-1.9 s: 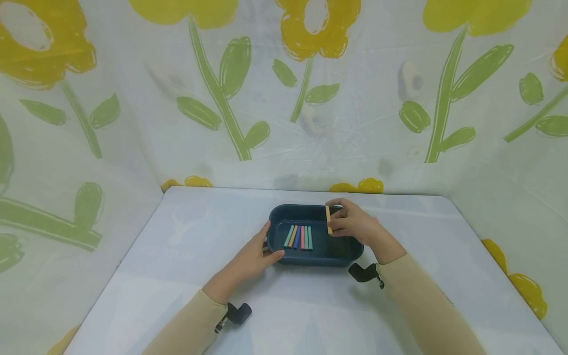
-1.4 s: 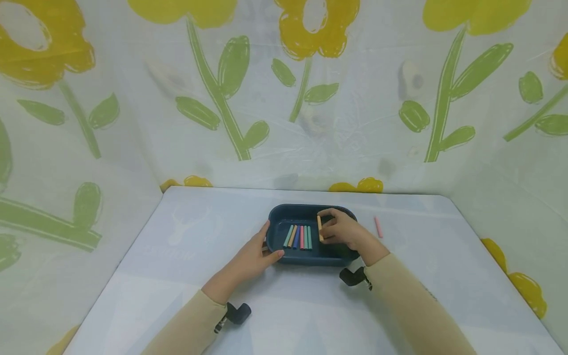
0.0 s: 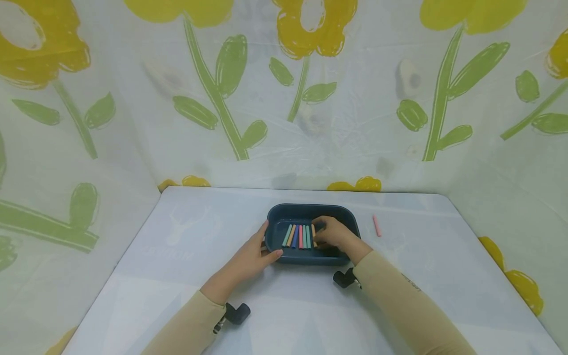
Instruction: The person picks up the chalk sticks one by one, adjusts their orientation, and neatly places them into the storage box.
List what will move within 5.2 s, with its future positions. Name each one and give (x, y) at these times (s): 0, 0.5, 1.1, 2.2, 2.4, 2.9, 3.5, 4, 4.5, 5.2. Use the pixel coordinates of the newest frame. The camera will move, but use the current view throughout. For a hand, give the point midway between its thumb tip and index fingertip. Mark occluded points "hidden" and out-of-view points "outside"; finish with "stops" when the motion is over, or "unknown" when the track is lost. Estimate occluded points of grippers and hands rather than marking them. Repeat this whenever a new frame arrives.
right hand: (311, 232) (313, 230) (330, 222) (369, 214) (374, 214) (378, 215) (374, 220) (373, 222) (377, 222) (382, 216)

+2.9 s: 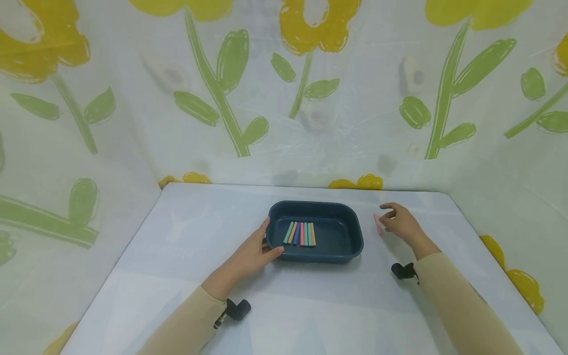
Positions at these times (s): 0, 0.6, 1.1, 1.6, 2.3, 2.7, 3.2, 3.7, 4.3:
pink chalk stick: (378, 224) (378, 224) (379, 225) (382, 227) (388, 220) (387, 217) (378, 211) (355, 210) (333, 216)
right hand: (379, 213) (376, 218) (375, 221) (378, 221) (384, 214) (382, 211) (373, 204) (351, 203) (329, 209)

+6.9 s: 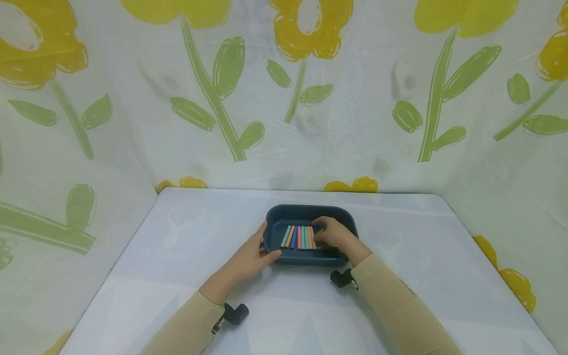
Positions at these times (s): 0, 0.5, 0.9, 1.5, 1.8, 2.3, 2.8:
right hand: (311, 232) (309, 232) (308, 232) (307, 232) (305, 231) (307, 229) (323, 222)

